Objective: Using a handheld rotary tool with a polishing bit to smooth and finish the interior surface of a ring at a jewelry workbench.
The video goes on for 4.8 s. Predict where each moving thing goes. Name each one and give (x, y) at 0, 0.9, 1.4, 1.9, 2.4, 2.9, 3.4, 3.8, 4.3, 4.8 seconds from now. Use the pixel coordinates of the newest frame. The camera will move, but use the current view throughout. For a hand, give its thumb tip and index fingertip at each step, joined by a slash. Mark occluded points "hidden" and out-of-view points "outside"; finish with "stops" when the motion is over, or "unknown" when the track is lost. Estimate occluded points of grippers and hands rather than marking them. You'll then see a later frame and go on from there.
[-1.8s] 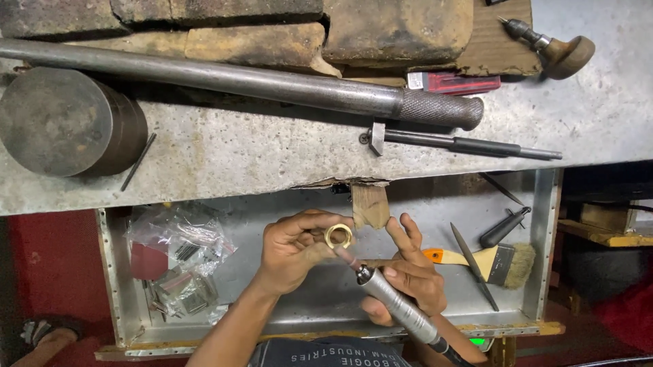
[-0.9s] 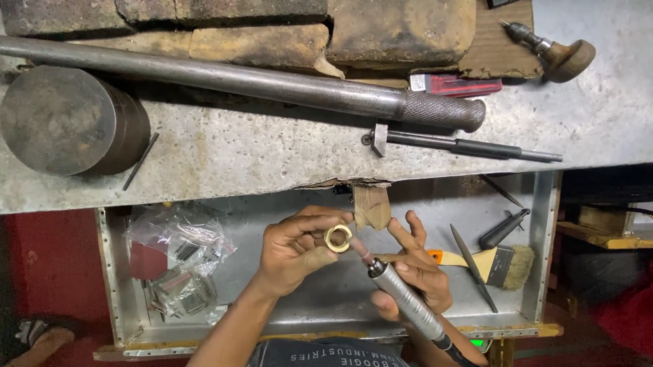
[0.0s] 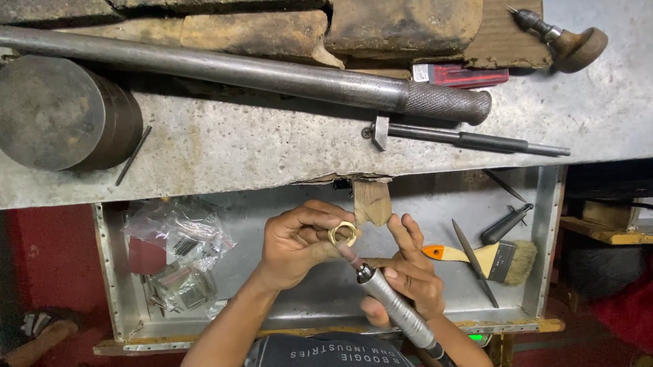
silver rotary tool handpiece: (396, 306) (395, 305) (399, 297) (418, 292) (400, 301) (387, 306) (389, 306) (402, 302) (406, 302) (401, 306)
left hand: (341, 249)/(339, 224) (328, 241)/(338, 216) (329, 244)/(340, 216) (344, 245)/(337, 224) (337, 224)/(338, 222) (348, 233)/(341, 228) (342, 232)/(341, 226) (350, 235)/(344, 228) (349, 227)/(345, 227) (344, 225)/(344, 226)
right hand: (373, 314)/(387, 268) (368, 315)/(377, 266) (370, 303)/(389, 257) (396, 289)/(414, 264) (374, 299)/(392, 268) (366, 306)/(378, 272) (363, 309)/(377, 271) (383, 294)/(402, 269) (384, 293)/(402, 271) (376, 300)/(388, 271)

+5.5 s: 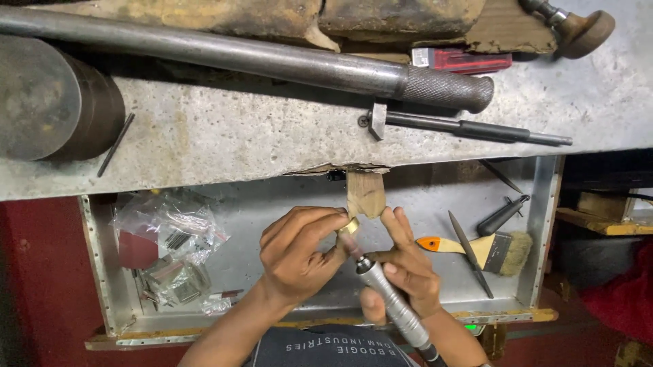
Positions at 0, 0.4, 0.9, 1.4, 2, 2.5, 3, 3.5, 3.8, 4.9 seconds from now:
left hand: (353, 226)/(345, 217) (351, 224)/(345, 219) (351, 223)/(344, 219) (338, 219)/(342, 223) (326, 229)/(342, 228) (330, 226)/(343, 228) (335, 227)/(345, 226) (350, 221)/(347, 223) stops
right hand: (368, 298)/(381, 267) (369, 294)/(383, 265) (368, 290)/(375, 269) (384, 288)/(388, 267) (380, 300)/(386, 273) (383, 295)/(386, 269) (376, 302)/(383, 273) (391, 271)/(394, 270) (394, 263)/(388, 264) (382, 293)/(392, 267)

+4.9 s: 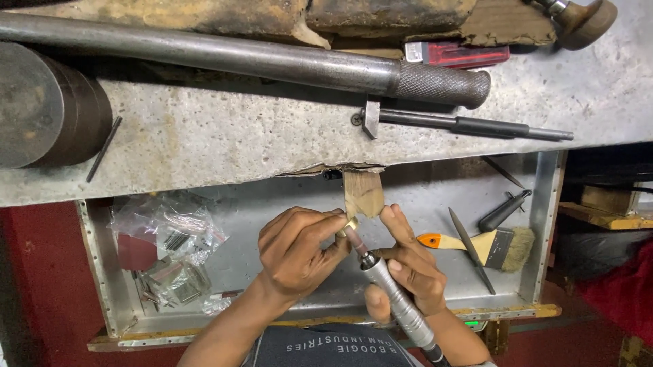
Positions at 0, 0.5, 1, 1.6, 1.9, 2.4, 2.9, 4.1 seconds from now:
gold ring: (348, 225) (349, 226) (347, 227) (304, 228) (324, 253) (335, 265) (336, 271) (362, 280)
silver rotary tool handpiece: (397, 300) (396, 300) (398, 300) (447, 286) (440, 296) (434, 298) (430, 297) (439, 310)
left hand: (349, 223)/(343, 218) (351, 222)/(343, 219) (351, 227)/(343, 220) (310, 241)/(311, 230) (334, 272)/(327, 249) (342, 285)/(334, 266) (335, 283)/(333, 271) (357, 282)/(352, 266)
right hand: (378, 293)/(388, 266) (379, 292)/(390, 267) (371, 289)/(384, 263) (438, 283)/(451, 254) (424, 296)/(440, 263) (416, 294)/(431, 265) (411, 293)/(425, 264) (375, 304)/(416, 292)

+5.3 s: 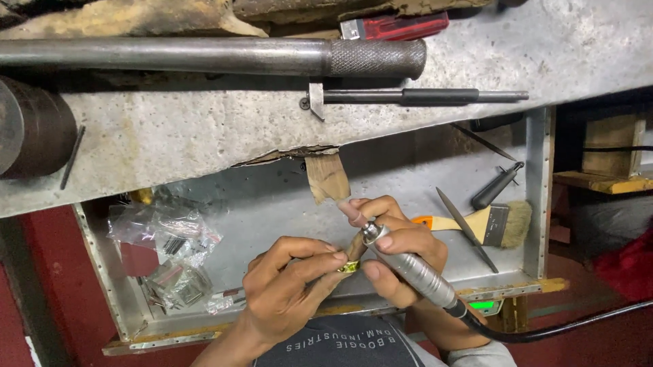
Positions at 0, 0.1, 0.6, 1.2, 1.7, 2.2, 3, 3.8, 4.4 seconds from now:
gold ring: (348, 267) (348, 267) (345, 251) (335, 263) (341, 271) (341, 270) (347, 259) (310, 268) (282, 313)
silver rotary tool handpiece: (409, 264) (408, 262) (399, 259) (429, 276) (411, 282) (409, 280) (399, 264) (453, 260) (418, 167)
left hand: (343, 268)/(339, 257) (343, 266)/(341, 257) (345, 261)/(343, 250) (331, 267)/(329, 245) (337, 281)/(334, 253) (346, 283)/(332, 255) (345, 268)/(338, 254) (315, 280)/(304, 251) (292, 328)/(265, 293)
right hand: (369, 268)/(381, 247) (367, 265)/(379, 245) (357, 259)/(365, 238) (396, 269)/(407, 260) (359, 283)/(386, 268) (358, 280)/(382, 269) (360, 265)/(367, 242) (440, 256)/(435, 226) (410, 188)/(406, 184)

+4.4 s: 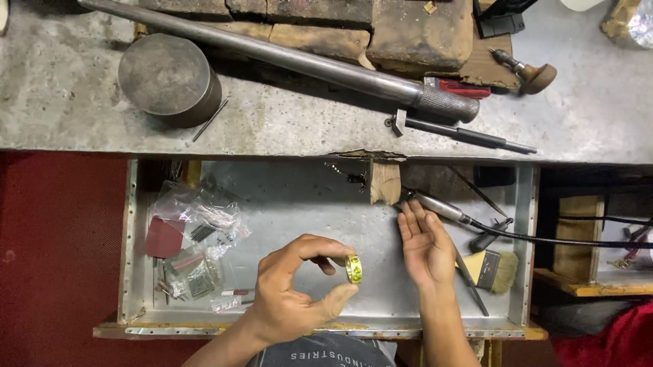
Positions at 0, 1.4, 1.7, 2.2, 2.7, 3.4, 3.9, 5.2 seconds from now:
gold ring: (353, 269) hidden (352, 299) (342, 250) (322, 230) (316, 237) hidden hidden
orange-tipped paintbrush: (473, 268) (410, 275) (400, 246) (426, 246) (417, 253) (433, 260) (401, 295) (401, 295)
clear zip bag with pink strip: (200, 212) (200, 212) (200, 212) (200, 212) (200, 212) (200, 212) (200, 212) (193, 225)
left hand: (358, 285)/(343, 250) (338, 290)/(343, 287) (339, 304)/(349, 300) (340, 257)/(336, 259) (324, 236)/(340, 217) (324, 246)/(342, 232) (321, 267)/(327, 269) (371, 276)/(383, 271)
right hand: (428, 216)/(425, 212) (377, 272)/(380, 261) (376, 260)/(370, 243) (387, 256)/(398, 249) (374, 253)/(399, 248) (387, 263)/(397, 266) (433, 265)/(407, 241) (189, 261)/(172, 259)

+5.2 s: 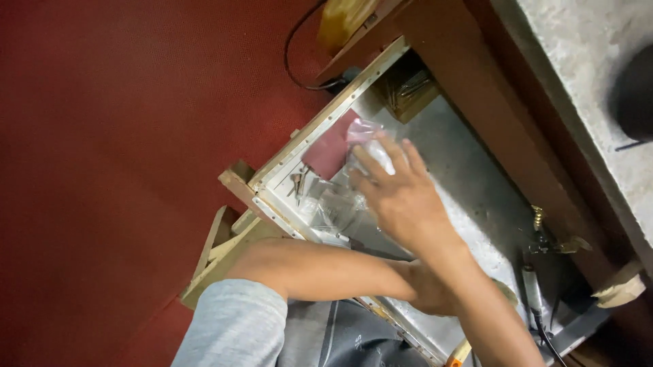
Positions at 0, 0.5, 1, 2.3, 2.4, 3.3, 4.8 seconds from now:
clear plastic box of small parts: hidden hidden hidden (467, 134) (466, 136) (444, 174) (463, 180)
left hand: (462, 307)/(461, 305) (437, 276)/(444, 283) (443, 307)/(446, 309) (450, 301)/(447, 304) (431, 298)/(436, 304) (429, 305)/(429, 310) (432, 303)/(425, 307)
right hand: (367, 186)/(351, 169) (368, 177)/(342, 153) (409, 150)/(416, 115) (433, 162)/(452, 141) (454, 170)/(455, 154) (486, 206)/(492, 206) (469, 222)/(469, 218)

